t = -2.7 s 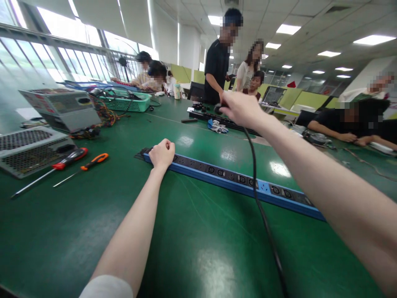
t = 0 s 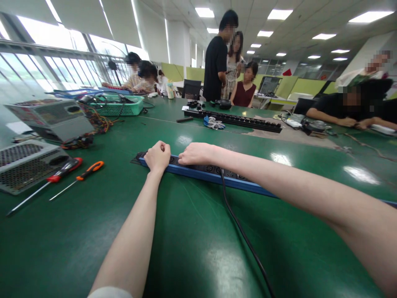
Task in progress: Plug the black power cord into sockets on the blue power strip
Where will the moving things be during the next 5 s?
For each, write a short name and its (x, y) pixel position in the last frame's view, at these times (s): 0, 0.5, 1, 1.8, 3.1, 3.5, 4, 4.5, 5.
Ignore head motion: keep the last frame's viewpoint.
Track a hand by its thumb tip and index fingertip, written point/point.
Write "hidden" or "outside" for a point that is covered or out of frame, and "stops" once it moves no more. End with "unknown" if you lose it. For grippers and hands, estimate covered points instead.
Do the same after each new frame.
black power cord: (234, 217) (233, 218) (233, 215) (231, 214) (242, 217) (241, 216) (240, 215) (223, 213) (229, 226)
left hand: (166, 146)/(167, 149) (166, 146)/(167, 149) (166, 145)/(167, 149) (165, 146)/(166, 149) (166, 146)/(167, 149) (166, 145)/(167, 149) (166, 145)/(167, 149) (167, 146)/(166, 149) (175, 145)/(173, 148)
right hand: (187, 162)/(186, 164) (187, 160)/(186, 163) (187, 159)/(185, 161) (186, 158)/(185, 160) (199, 164)/(197, 166) (198, 164)/(197, 166) (199, 163)/(197, 164) (224, 137)/(220, 131) (242, 160)/(247, 162)

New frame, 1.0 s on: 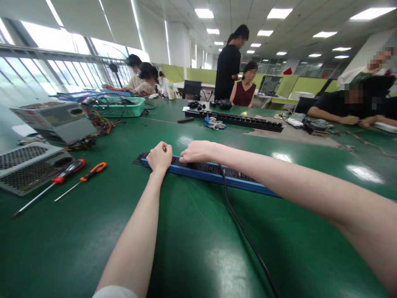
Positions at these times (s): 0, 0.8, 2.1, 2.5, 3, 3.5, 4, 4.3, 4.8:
black power cord: (235, 215) (234, 215) (244, 218) (243, 217) (243, 215) (225, 213) (231, 226) (222, 227) (218, 232)
left hand: (168, 147)/(169, 150) (167, 147)/(168, 150) (168, 147)/(169, 150) (168, 147)/(169, 150) (168, 147)/(169, 150) (168, 147)/(168, 150) (177, 146)/(175, 149) (215, 152)/(214, 151) (222, 161)/(221, 162)
right hand: (189, 160)/(187, 162) (188, 159)/(187, 161) (201, 165)/(199, 167) (200, 165)/(199, 166) (201, 163)/(199, 165) (225, 137)/(221, 132) (244, 161)/(249, 163) (237, 164)/(242, 165) (233, 167)/(237, 167)

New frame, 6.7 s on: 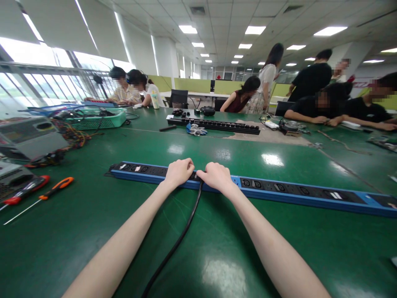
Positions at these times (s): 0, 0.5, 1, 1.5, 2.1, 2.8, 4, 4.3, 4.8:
black power cord: (182, 236) (224, 231) (211, 242) (208, 244) (208, 244) (208, 243) (253, 245) (250, 246) (246, 248)
left hand: (192, 165)/(192, 167) (192, 166)/(192, 167) (193, 166)/(193, 167) (211, 173)/(211, 173) (227, 189)/(225, 173) stops
right hand: (199, 169)/(206, 175) (248, 159)/(256, 171) (235, 176)/(243, 183) (234, 177)/(239, 183) (234, 177)/(239, 182) (234, 176)/(239, 183) (279, 179)/(290, 187) (273, 181)/(284, 189) (270, 183)/(280, 191)

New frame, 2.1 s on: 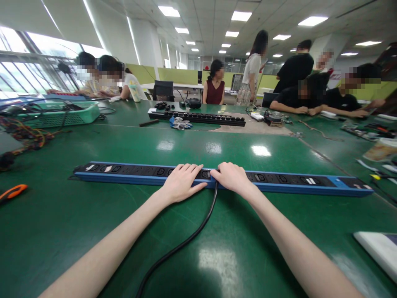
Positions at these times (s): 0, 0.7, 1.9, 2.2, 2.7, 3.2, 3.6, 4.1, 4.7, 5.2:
black power cord: (186, 242) (186, 241) (231, 237) (229, 238) (225, 240) (225, 241) (227, 239) (237, 236) (248, 226) (243, 228)
right hand: (214, 170)/(220, 175) (214, 170)/(220, 176) (257, 169)/(268, 176) (252, 171)/(263, 179) (249, 174)/(260, 181) (248, 173)/(257, 178) (249, 172)/(257, 179) (251, 171)/(259, 178) (255, 170)/(260, 179) (255, 171)/(259, 178)

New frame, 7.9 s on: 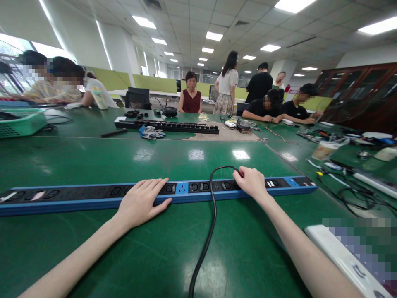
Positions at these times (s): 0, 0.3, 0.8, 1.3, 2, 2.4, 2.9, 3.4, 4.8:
black power cord: (215, 219) (215, 219) (216, 219) (215, 218) (216, 216) (216, 217) (215, 215) (214, 218) (234, 230)
right hand: (236, 171)/(240, 179) (233, 172)/(239, 180) (234, 177)/(243, 183) (234, 176)/(241, 183) (231, 171)/(237, 177) (230, 171)/(237, 177) (231, 173)/(238, 178) (231, 177)/(238, 178) (276, 171)/(271, 176)

